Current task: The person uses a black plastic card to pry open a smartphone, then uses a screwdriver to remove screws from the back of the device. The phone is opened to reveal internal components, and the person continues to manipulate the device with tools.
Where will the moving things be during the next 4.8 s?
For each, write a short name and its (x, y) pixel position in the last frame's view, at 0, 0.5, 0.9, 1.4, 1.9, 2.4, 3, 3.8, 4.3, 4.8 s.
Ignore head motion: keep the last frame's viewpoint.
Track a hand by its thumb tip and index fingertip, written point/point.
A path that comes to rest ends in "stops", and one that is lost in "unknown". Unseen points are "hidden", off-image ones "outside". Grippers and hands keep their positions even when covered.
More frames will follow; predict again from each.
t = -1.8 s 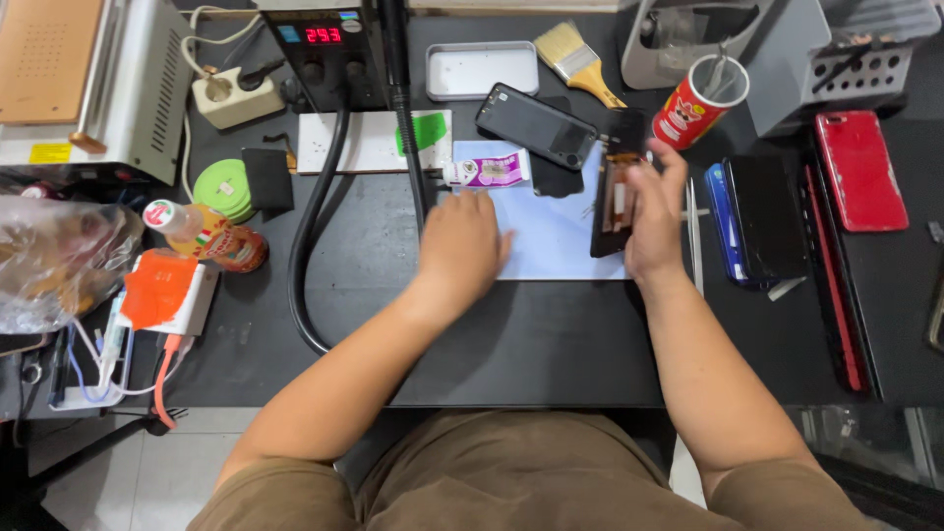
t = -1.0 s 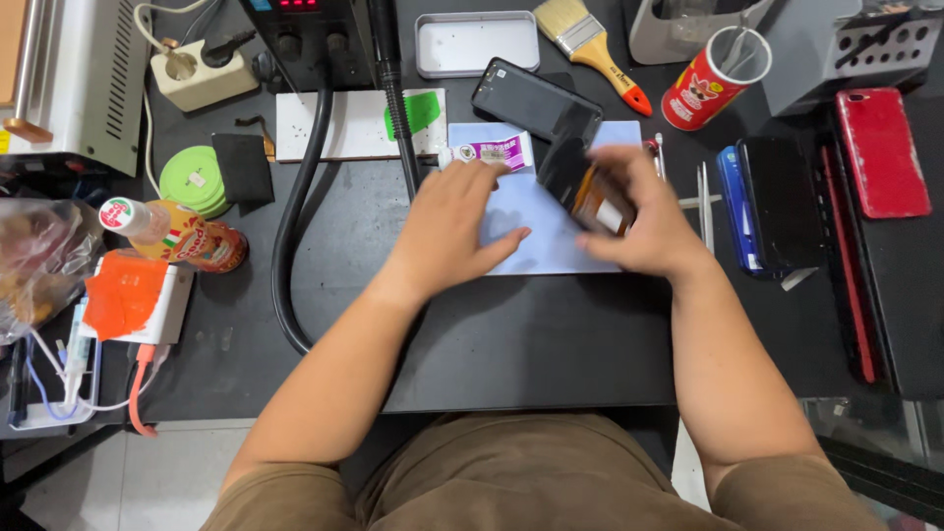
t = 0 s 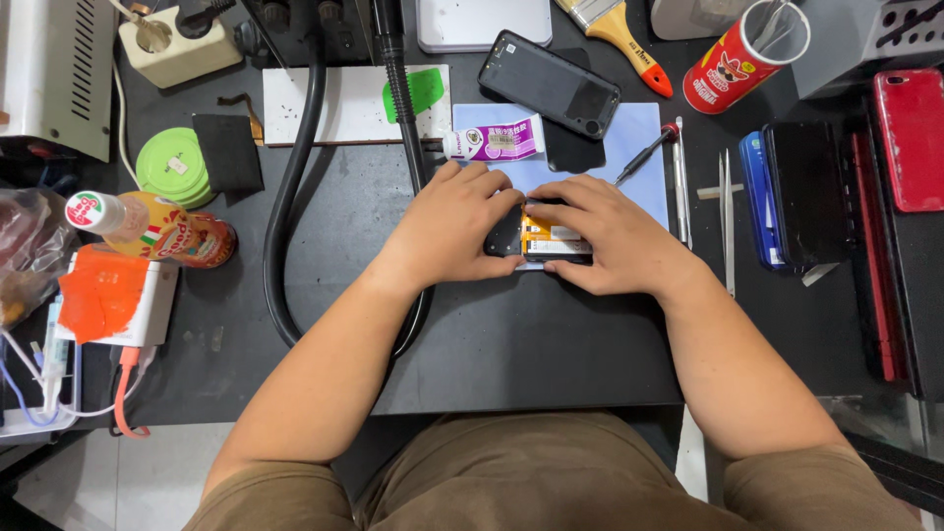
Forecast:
opened black smartphone with exposed battery: (547, 232) (550, 220) (547, 217) (537, 210) (534, 208) (533, 207) (543, 202) (547, 215) stops
black precision screwdriver with red cap: (643, 155) (635, 159) (645, 158) (652, 131) (625, 147) (618, 150) (630, 152) (630, 155) (630, 155) (621, 170)
left hand: (515, 264)/(516, 200) (513, 253)/(508, 192) (523, 259)/(534, 193) (508, 244)/(517, 188) (517, 244)/(519, 191) (516, 243)/(520, 191) (537, 241)/(525, 181) (557, 254)/(552, 174) stops
right hand: (553, 271)/(527, 212) (620, 156)/(643, 121) (625, 157)/(650, 146) (640, 147)/(732, 66) (605, 152)/(652, 105) (596, 156)/(635, 108) (601, 156)/(637, 129) (599, 161)/(633, 134) (596, 163)/(632, 130) (600, 178)/(615, 154)

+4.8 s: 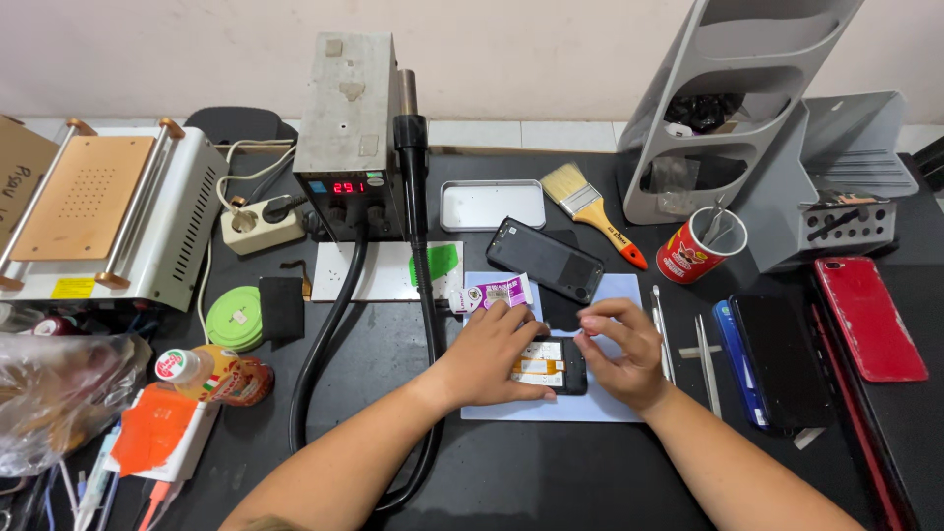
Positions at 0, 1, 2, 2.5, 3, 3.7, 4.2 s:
right hand: (580, 335)/(586, 317) (592, 329)/(602, 312) (603, 329)/(608, 307) (598, 332)/(607, 309) (599, 331)/(606, 310) (593, 334)/(609, 308) (590, 336)/(605, 309)

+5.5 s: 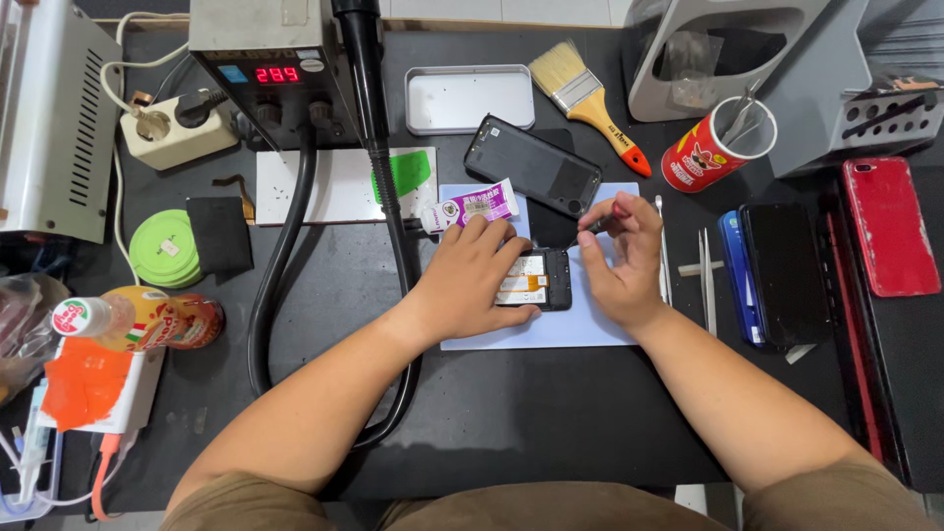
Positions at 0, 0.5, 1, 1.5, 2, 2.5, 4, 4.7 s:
left hand: (532, 316)/(524, 247) (532, 282)/(521, 253) (532, 280)/(526, 270) (530, 280)/(524, 272) (529, 275)/(522, 272) (529, 270)/(524, 266) (537, 274)/(527, 270) (536, 319)/(529, 253)
right hand: (581, 238)/(619, 195) (589, 232)/(651, 183) (577, 242)/(636, 192) (577, 245)/(635, 194) (584, 237)/(643, 193) (581, 238)/(639, 192) (578, 249)/(641, 202) (581, 241)/(629, 211)

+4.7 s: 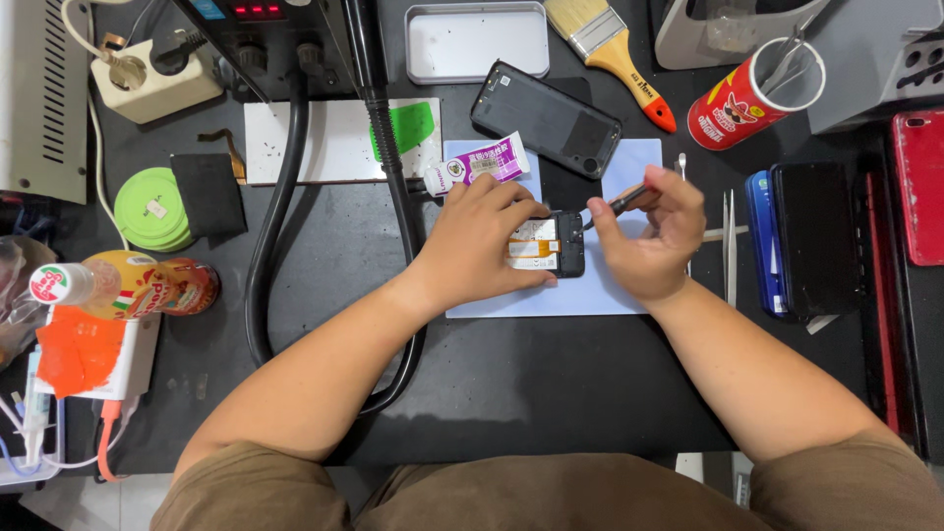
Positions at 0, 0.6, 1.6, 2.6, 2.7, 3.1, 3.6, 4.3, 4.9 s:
black precision screwdriver with red cap: (617, 208) (596, 221) (587, 223) (586, 232) (582, 234) (567, 239) (582, 233) (592, 229) (588, 240)
right hand: (597, 203)/(653, 171) (583, 217)/(615, 192) (577, 228)/(601, 199) (589, 243)/(625, 225) (579, 244)/(599, 228) (569, 242)/(577, 232) (582, 250)/(567, 227) (577, 250)/(576, 220) (601, 258)/(588, 235)

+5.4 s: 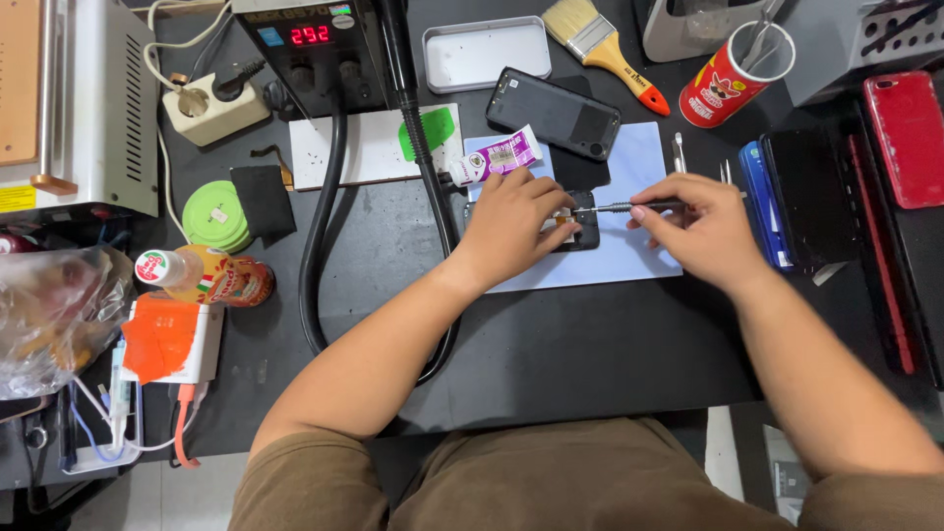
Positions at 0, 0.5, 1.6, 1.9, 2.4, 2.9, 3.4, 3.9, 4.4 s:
black precision screwdriver with red cap: (637, 207) (635, 230) (662, 218) (654, 215) (647, 208) (604, 202) (609, 200) (616, 198) (620, 197)
right hand: (634, 219)/(633, 207) (634, 243)/(634, 228) (652, 218)/(659, 209) (637, 224)/(654, 212) (627, 217)/(646, 204) (606, 204)/(641, 191) (602, 209)/(599, 188) (612, 209)/(597, 186) (624, 205)/(602, 184)

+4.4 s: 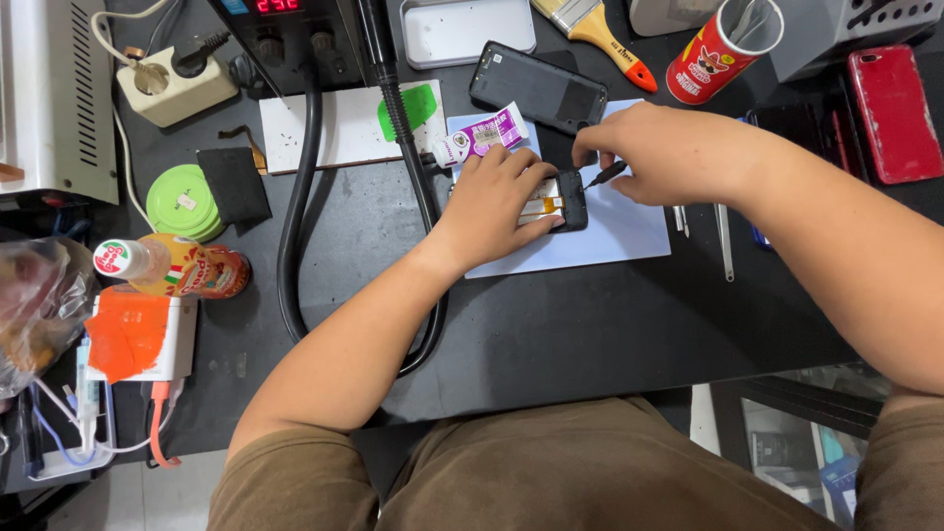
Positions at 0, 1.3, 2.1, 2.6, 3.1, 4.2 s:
black precision screwdriver with red cap: (608, 174) (628, 189) (619, 179) (647, 195) (667, 200) (646, 198)
left hand: (558, 223)/(552, 174) (557, 209)/(545, 180) (554, 209)/(537, 175) (555, 209)/(540, 178) (552, 215)/(543, 173) (554, 246)/(554, 169)
right hand: (612, 182)/(589, 161) (620, 205)/(620, 184) (612, 189)/(614, 179) (645, 208)/(658, 186) (647, 207)/(657, 192) (640, 207)/(640, 191)

